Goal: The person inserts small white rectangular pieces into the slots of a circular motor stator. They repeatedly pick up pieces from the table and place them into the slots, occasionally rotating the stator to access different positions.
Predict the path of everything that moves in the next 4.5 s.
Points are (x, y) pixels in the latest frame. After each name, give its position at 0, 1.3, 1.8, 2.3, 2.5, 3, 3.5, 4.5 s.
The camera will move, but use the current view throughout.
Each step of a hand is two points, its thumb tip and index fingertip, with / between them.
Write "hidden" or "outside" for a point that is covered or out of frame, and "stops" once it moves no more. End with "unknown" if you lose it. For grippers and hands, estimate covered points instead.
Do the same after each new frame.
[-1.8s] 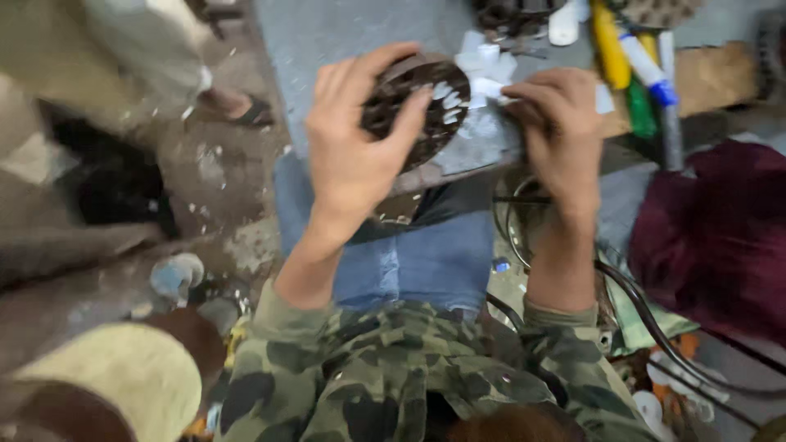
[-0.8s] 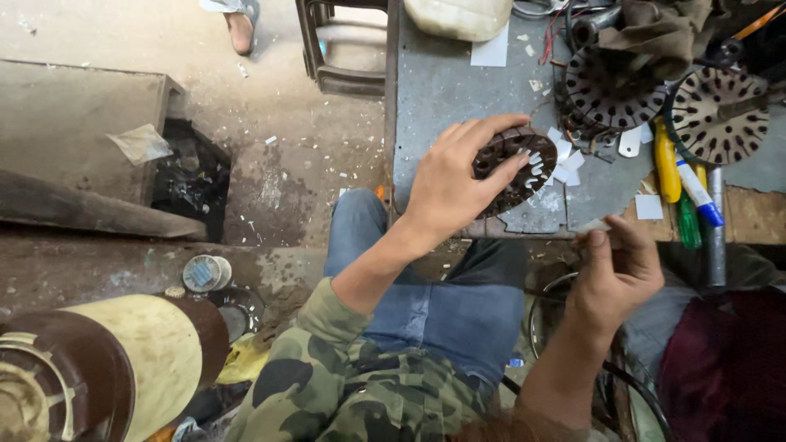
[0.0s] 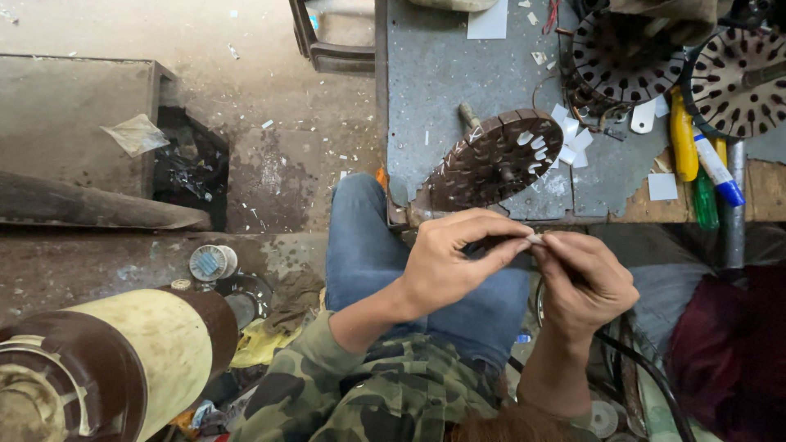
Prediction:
dark round slotted motor stator with shaft: (495, 160) (500, 154) (497, 165) (506, 186) (505, 196) (506, 202) (507, 204) (528, 207)
small white insulation piece: (534, 239) (546, 208) (513, 176) (509, 197) hidden hidden hidden hidden
left hand: (517, 246)/(524, 228) (481, 138)/(473, 99) (479, 163)/(479, 139) (515, 207)/(508, 173) (519, 215)/(514, 181) (519, 224)/(528, 188) (519, 225)/(523, 195) (521, 223)/(525, 194)
right hand: (535, 243)/(550, 237) (546, 214)/(565, 206) (514, 187)/(530, 176) (519, 194)/(538, 191) (521, 201)/(542, 196) (521, 220)/(561, 160) (532, 215)/(561, 181) (547, 197)/(587, 174)

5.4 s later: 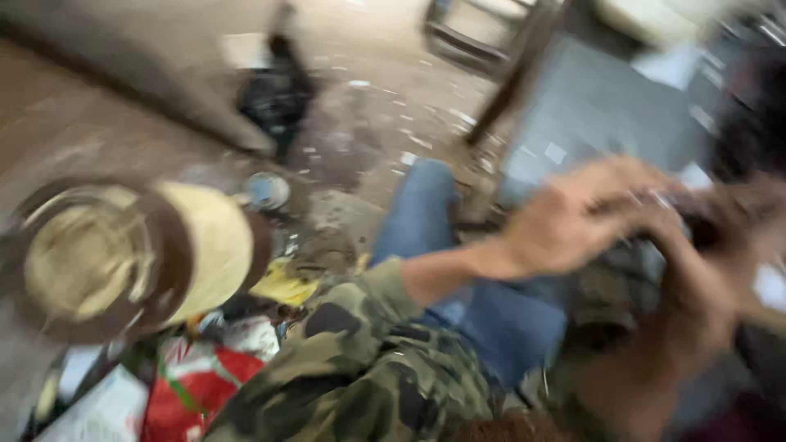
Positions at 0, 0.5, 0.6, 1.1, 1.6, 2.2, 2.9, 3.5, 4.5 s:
dark round slotted motor stator with shaft: (651, 211) (663, 199) (665, 195) (668, 191) (665, 190) (657, 190) (642, 190) (623, 179) (714, 194)
small white insulation piece: hidden hidden hidden (727, 202) (724, 205) (755, 213) (726, 215) (782, 236) (683, 248)
left hand: (660, 217)/(681, 189) (687, 172)/(695, 147) (687, 177)/(692, 146) (678, 175)/(691, 143) (679, 178)/(695, 145) (672, 173)/(682, 141) (668, 169)/(672, 138) (648, 162)/(651, 129) (674, 245)/(682, 231)
right hand: (646, 210)/(682, 202) outside (781, 215)/outside (740, 214)/(746, 188) (726, 216)/(739, 195) (751, 217)/(781, 199) (724, 231)/(765, 220) (760, 252)/outside (675, 264)/(696, 251)

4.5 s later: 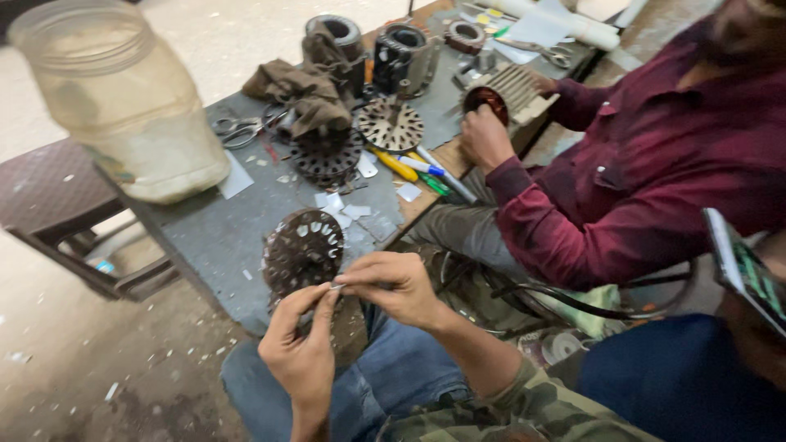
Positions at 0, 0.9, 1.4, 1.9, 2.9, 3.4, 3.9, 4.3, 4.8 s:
dark round slotted motor stator with shaft: (303, 254) (303, 254) (295, 276) (298, 269) (316, 292) (314, 296) (356, 308) (353, 297) (354, 299)
small white insulation piece: (336, 286) (345, 324) (357, 283) (355, 288) (334, 294) (338, 300) hidden hidden hidden
left hand: (329, 293)/(320, 285) (344, 330)/(338, 323) (276, 271)/(255, 253) (270, 283)/(266, 264) (325, 306)/(306, 285) (331, 310)/(308, 293) (353, 319)/(328, 301) (349, 323)/(330, 306) (346, 323)/(330, 304)
right hand: (350, 291)/(343, 279) (354, 327)/(345, 317) (364, 286)/(366, 269) (363, 292)/(364, 275) (341, 297)/(346, 282) (345, 297)/(349, 286) (363, 286)/(378, 283) (369, 290)/(369, 262) (357, 284)/(368, 250)

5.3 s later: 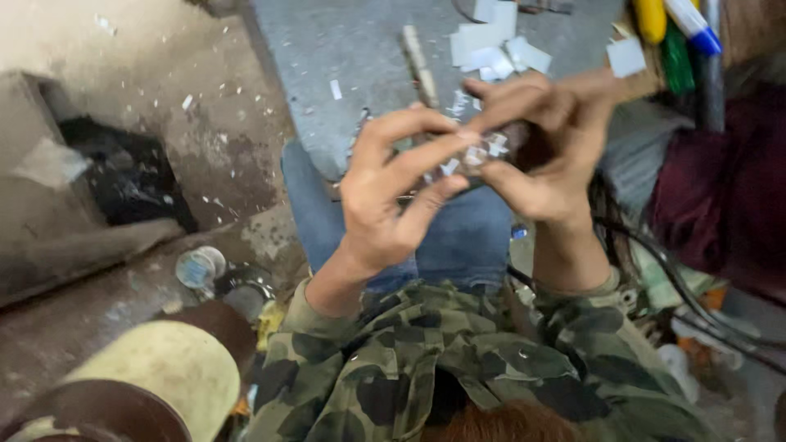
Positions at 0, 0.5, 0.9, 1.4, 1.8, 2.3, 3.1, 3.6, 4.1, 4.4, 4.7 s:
dark round slotted motor stator with shaft: (454, 160) (438, 113) (436, 113) (430, 112) (427, 112) (428, 105) (430, 113) stops
small white insulation piece: (536, 59) (536, 59) (536, 59) (536, 59) (536, 59) (508, 59) (480, 156) (458, 174) (457, 204) (486, 171) (476, 144)
left hand: (465, 185)/(461, 143) (430, 109)/(428, 78) (420, 88)/(418, 65) (416, 82)/(417, 57) (435, 87)/(414, 46) (434, 85)/(417, 42) (495, 165)/(489, 139) (461, 184)/(458, 169) (446, 208)/(446, 198) (396, 156)/(356, 124) (390, 111)/(393, 80)
right hand: (474, 161)/(547, 108) (441, 117)/(492, 41) (434, 103)/(493, 41) (436, 97)/(470, 16) (551, 56)/(556, 37) (534, 77)/(537, 56) (508, 158)/(518, 141) (480, 183)/(483, 169) (464, 213)/(469, 196) (482, 180)/(500, 163) (476, 159)/(490, 142)

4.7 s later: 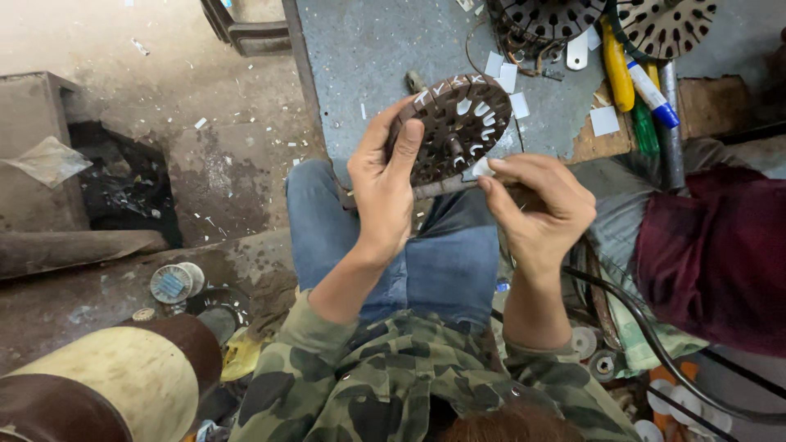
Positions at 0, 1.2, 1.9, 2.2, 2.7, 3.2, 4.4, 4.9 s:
dark round slotted motor stator with shaft: (448, 131) (453, 176) (463, 163) (469, 131) (448, 105) (448, 111) (444, 110) (455, 110)
small white insulation piece: hidden hidden hidden hidden hidden hidden (553, 153) (497, 191)
left hand: (415, 124)/(418, 99) (472, 196)/(458, 154) (467, 185)/(464, 149) (462, 144)/(460, 110) (440, 81)/(442, 57) (443, 82)/(439, 52) (452, 95)/(434, 49) (469, 193)/(465, 175)
right hand: (484, 177)/(499, 163) (463, 184)/(492, 171) (472, 177)/(531, 99) (473, 139)/(528, 81) (452, 94)/(478, 28) (450, 101)/(481, 38) (562, 157)/(568, 148) (500, 194)/(518, 169)

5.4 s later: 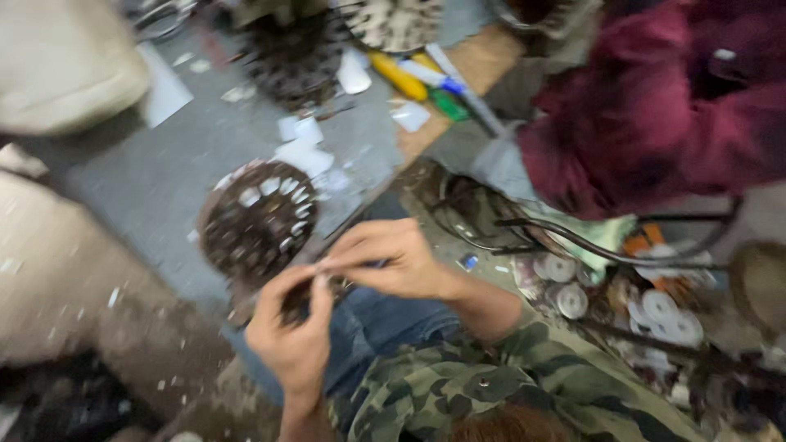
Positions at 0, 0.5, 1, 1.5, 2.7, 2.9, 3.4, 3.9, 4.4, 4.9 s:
dark round slotted motor stator with shaft: (259, 223) (259, 223) (259, 223) (247, 214) (266, 261) (284, 247) (276, 225) (266, 213) (247, 214) (257, 216)
small white insulation piece: (322, 268) (310, 292) (325, 275) (290, 216) hidden hidden hidden hidden hidden hidden
small white insulation piece: hidden hidden hidden hidden hidden hidden hidden hidden (306, 156) (327, 151)
left hand: (321, 278)/(307, 272) (305, 297)/(292, 295) (270, 279)/(250, 274) (204, 237)/(203, 207) (266, 278)/(244, 251) (266, 278)/(243, 254) (262, 250)/(244, 223) (225, 215)/(223, 192) (231, 197)/(189, 176) (250, 201)/(210, 179)
right hand: (344, 273)/(331, 262) (331, 290)/(312, 283) (331, 275)/(327, 265) (298, 221)/(297, 208) (289, 254)/(306, 191) (295, 259)/(277, 147) (288, 234)/(278, 154) (271, 202)/(269, 148) (322, 159)/(319, 145) (335, 158)/(330, 140)

